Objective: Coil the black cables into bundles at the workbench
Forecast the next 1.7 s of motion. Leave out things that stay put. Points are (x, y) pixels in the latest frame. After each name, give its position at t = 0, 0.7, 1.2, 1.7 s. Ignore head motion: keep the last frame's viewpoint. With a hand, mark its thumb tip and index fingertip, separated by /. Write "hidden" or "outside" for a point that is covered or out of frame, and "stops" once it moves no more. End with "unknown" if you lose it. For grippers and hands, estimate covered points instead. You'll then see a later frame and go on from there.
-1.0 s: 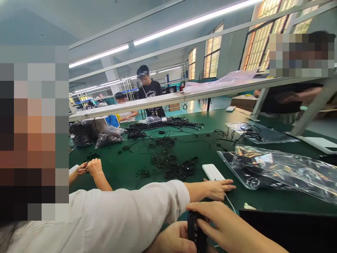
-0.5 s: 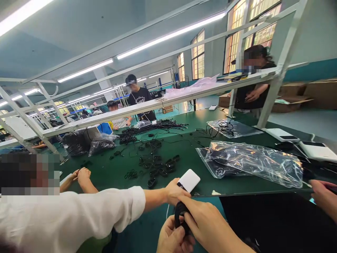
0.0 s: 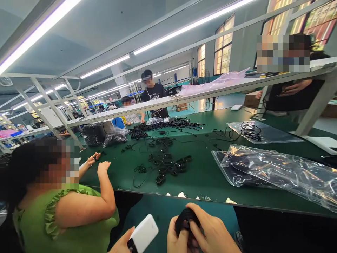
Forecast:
coiled black cable: (186, 223) (163, 199) (179, 159) hidden
right hand: (193, 217)/(184, 211) (166, 191)/(164, 194) (177, 156)/(177, 159) (174, 147)/(173, 151)

